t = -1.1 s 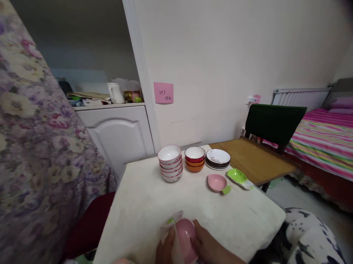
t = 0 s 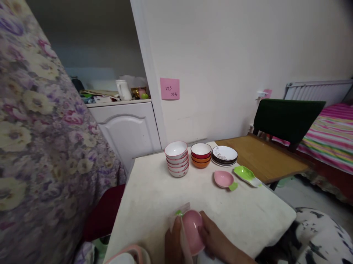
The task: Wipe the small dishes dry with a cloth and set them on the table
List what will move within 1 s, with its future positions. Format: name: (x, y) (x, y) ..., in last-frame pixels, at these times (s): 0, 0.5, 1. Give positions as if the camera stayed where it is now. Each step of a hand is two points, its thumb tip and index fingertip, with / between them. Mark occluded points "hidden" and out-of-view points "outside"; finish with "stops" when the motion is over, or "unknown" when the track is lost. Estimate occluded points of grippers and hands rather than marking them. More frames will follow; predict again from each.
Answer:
pink peach-shaped dish with green leaf: (192, 231) (200, 232) (203, 228)
right hand: (197, 227)/(196, 225) (210, 223)/(203, 220) (210, 216)/(203, 214)

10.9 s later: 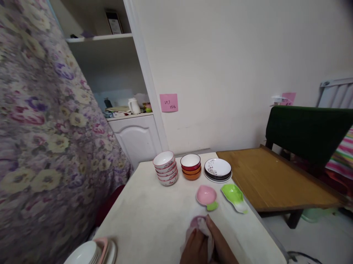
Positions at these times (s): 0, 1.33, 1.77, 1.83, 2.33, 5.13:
pink peach-shaped dish with green leaf: hidden hidden hidden hidden (204, 231) (197, 243)

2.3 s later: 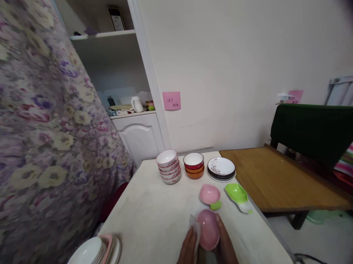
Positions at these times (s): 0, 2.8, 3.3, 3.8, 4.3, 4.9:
pink peach-shaped dish with green leaf: (207, 229) (201, 241) (192, 240) (192, 238) (193, 244) (195, 242)
thin white cloth: (195, 232) hidden (182, 235) (182, 236) (180, 242) (191, 228)

